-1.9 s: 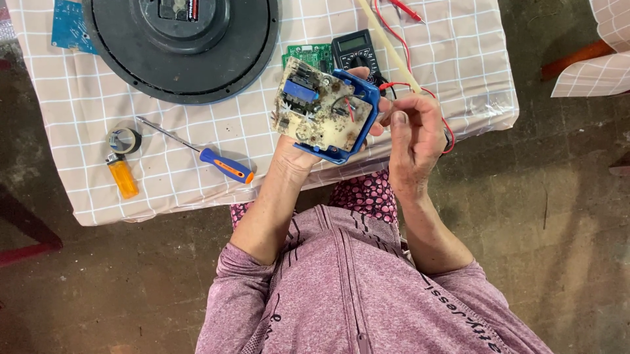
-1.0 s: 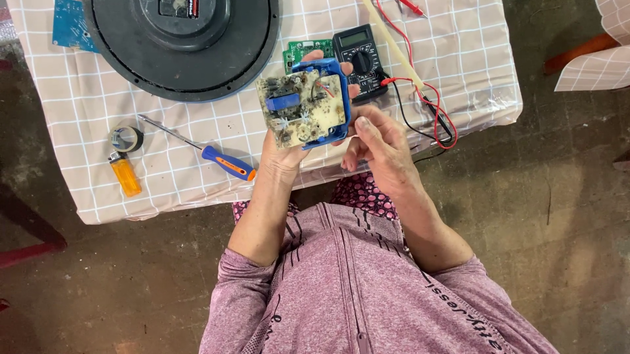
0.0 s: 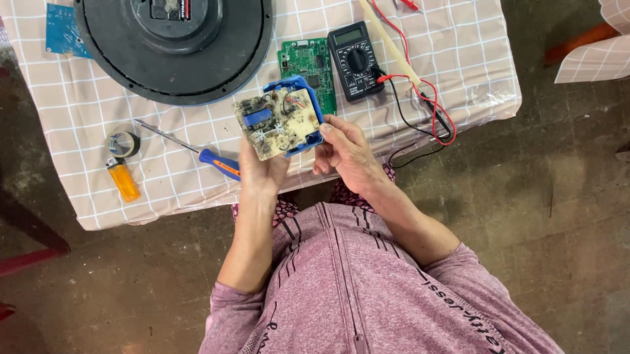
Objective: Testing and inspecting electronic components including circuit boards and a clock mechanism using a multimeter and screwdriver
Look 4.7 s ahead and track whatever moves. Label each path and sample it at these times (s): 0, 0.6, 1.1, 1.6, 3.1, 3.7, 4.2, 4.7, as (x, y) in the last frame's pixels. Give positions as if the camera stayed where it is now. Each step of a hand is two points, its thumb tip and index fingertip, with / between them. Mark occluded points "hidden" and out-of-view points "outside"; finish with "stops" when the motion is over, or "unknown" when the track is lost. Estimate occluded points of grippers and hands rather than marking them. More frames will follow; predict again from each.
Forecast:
dirty beige circuit board in blue casing: (281, 119) (278, 123) (272, 118) (266, 113) (280, 106) (304, 109) (305, 110) (278, 105)
red multimeter probe: (408, 3) (408, 3) (408, 3) (408, 3) outside (418, 28) (413, 54) (453, 42)
left hand: (249, 132)/(266, 119) (244, 137)/(247, 120) (241, 132)/(244, 119) (234, 128)/(235, 116) (250, 116)/(249, 102) (269, 116)/(270, 99) (271, 115)/(272, 99) (244, 116)/(243, 102)
right hand: (323, 128)/(307, 125) (312, 129)/(303, 134) (322, 110)/(327, 102) (337, 74)/(367, 28) outside (418, 29)/(408, 31) (411, 60)/(398, 61) (458, 54)/(443, 36)

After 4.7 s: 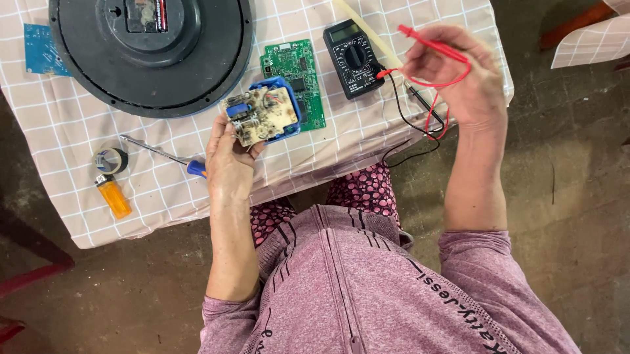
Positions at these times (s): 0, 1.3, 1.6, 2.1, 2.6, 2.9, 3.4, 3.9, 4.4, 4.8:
dirty beige circuit board in blue casing: (264, 113) (271, 121) (265, 120) (292, 128) (271, 111) (249, 111) (252, 115) (275, 126) (279, 136) (264, 145)
red multimeter probe: (431, 44) (437, 14) (429, 24) (414, 46) (364, 71) (341, 97) (328, 101) (321, 112) stops
left hand: (230, 127)/(228, 112) (240, 132)/(238, 117) (233, 132)/(230, 118) (263, 136)/(267, 122) (243, 126)/(243, 112) (222, 127)/(220, 115) (221, 131)/(219, 119) (250, 139)/(243, 115) (274, 148)/(248, 119) (252, 154)/(227, 127)
right hand: (440, 53)/(424, 35) (439, 13)/(445, 22) (431, 14)/(429, 34) (416, 55)/(408, 43) (371, 80)/(361, 57) (346, 100)/(341, 87) (321, 116)/(319, 105) (308, 120)/(302, 115) (296, 130)/(299, 122) (285, 139)/(284, 136)

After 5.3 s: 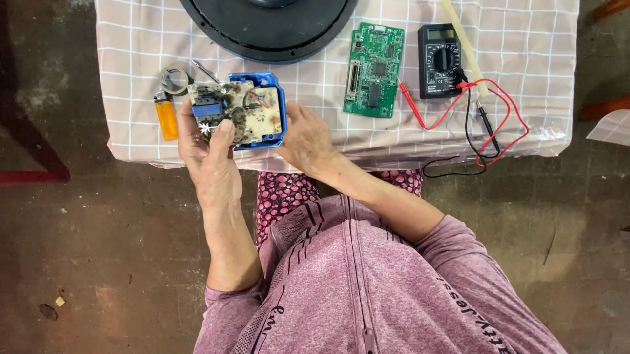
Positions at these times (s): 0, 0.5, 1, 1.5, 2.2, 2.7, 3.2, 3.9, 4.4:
dirty beige circuit board in blue casing: (238, 112) (236, 106) (272, 99) (332, 94) (350, 102) (346, 107) (352, 115) (354, 117) (360, 127)
red multimeter probe: (411, 102) (411, 102) (411, 102) (423, 84) (431, 104) (443, 94) (472, 106) (448, 115) (456, 115)
left hand: (229, 121)/(196, 96) (225, 111)/(196, 91) (264, 102)/(243, 80) (327, 98)/(308, 67) (346, 105)/(328, 79) (338, 107)/(324, 83) (344, 115)/(327, 89) (346, 121)/(323, 93) (353, 132)/(336, 100)
right hand: (268, 137)/(273, 119) (288, 123)/(289, 99) (392, 93)/(409, 83) (413, 86)/(415, 83) (411, 112)/(404, 94) (422, 116)/(420, 91) (468, 101)/(446, 93) (434, 109)/(424, 103) (436, 106)/(426, 102)

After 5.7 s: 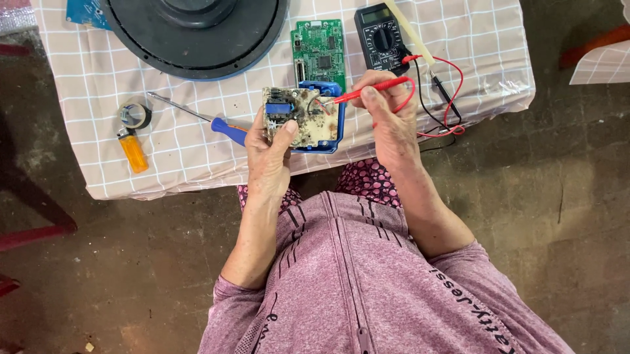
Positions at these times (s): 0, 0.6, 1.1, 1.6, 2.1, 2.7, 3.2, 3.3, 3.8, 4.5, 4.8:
dirty beige circuit board in blue casing: (304, 118) (298, 115) (310, 116) (287, 104) (221, 105) (181, 134) (123, 162) (122, 163) (166, 140) (263, 107) (262, 108)
red multimeter probe: (369, 89) (363, 92) (362, 96) (369, 74) (340, 58) (347, 31) stops
blue and orange screwdriver: (216, 123) (216, 123) (216, 123) (216, 123) (216, 123) (216, 123) (212, 133) (210, 134) (289, 84) (363, 62) (342, 63)
left hand: (294, 126)/(275, 103) (291, 120)/(272, 99) (303, 120)/(283, 97) (272, 112)/(260, 99) (205, 120)/(200, 108) (159, 150)/(152, 138) (102, 172)/(86, 175) (100, 172)/(83, 176) (155, 140)/(135, 139) (254, 108)/(244, 94) (254, 109)/(246, 98)
right hand: (363, 87)/(358, 87) (358, 89)/(351, 91) (358, 90)/(352, 94) (383, 61)/(373, 56) (354, 52)/(345, 38) (328, 42)/(335, 26) (246, 161)/(238, 131) (245, 156)/(236, 132) (340, 106)/(333, 90) (436, 43)/(423, 39) (418, 37)/(407, 30)

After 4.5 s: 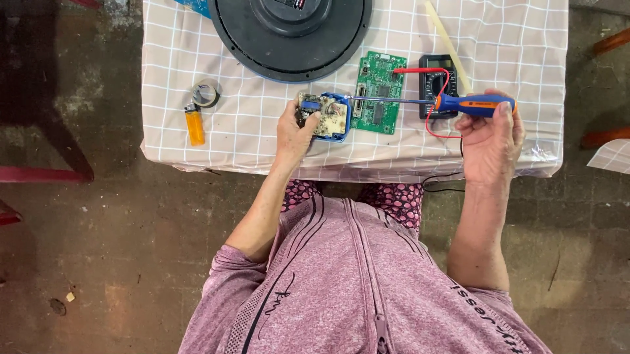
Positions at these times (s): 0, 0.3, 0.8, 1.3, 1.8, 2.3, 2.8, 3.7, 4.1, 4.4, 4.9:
blue and orange screwdriver: (433, 101) (416, 98) (399, 106) (405, 110) (406, 110) (406, 114) (400, 117) (384, 120) (388, 121) (373, 131) (365, 130)
left hand: (317, 114)/(308, 99) (317, 115)/(309, 103) (311, 117)/(296, 98) (318, 109)/(317, 101) (321, 99)/(321, 104) (320, 100)/(319, 104) (305, 110)/(301, 96) (305, 128)/(298, 105) (313, 132)/(305, 101) (324, 141)/(314, 102) (324, 141)/(313, 102)
right hand: (501, 102)/(488, 95) (489, 94)/(477, 85) (458, 106)/(445, 105) (462, 112)/(451, 108) (456, 115)/(450, 115) (458, 116)/(449, 118) (455, 119)/(447, 112) (422, 121)/(423, 109) (425, 119)/(439, 103) (406, 128)/(421, 112) (396, 128)/(413, 110)

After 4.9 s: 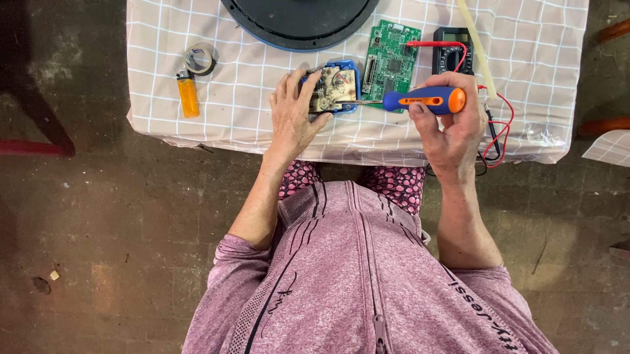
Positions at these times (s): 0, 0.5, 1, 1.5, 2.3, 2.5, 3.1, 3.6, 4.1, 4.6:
blue and orange screwdriver: (385, 101) (377, 104) (375, 102) (384, 98) (386, 94) (392, 94) (403, 83) (398, 79) (420, 82) (453, 89)
left hand: (328, 117)/(319, 74) (329, 117)/(319, 74) (329, 117)/(320, 74) (333, 114)/(318, 74) (329, 117)/(316, 73) (328, 117)/(316, 73) (316, 99)/(310, 72) (315, 100)/(313, 74) (325, 101)/(321, 75) (325, 97)/(314, 64)
right hand: (416, 103)/(434, 83) (401, 105)/(420, 86) (395, 101)/(415, 86) (417, 91)/(430, 80) (426, 84)/(434, 77) (431, 84)/(437, 78) (445, 76)/(450, 71) (439, 75)/(447, 67) (473, 81)/(474, 75) (526, 86)/(517, 80)

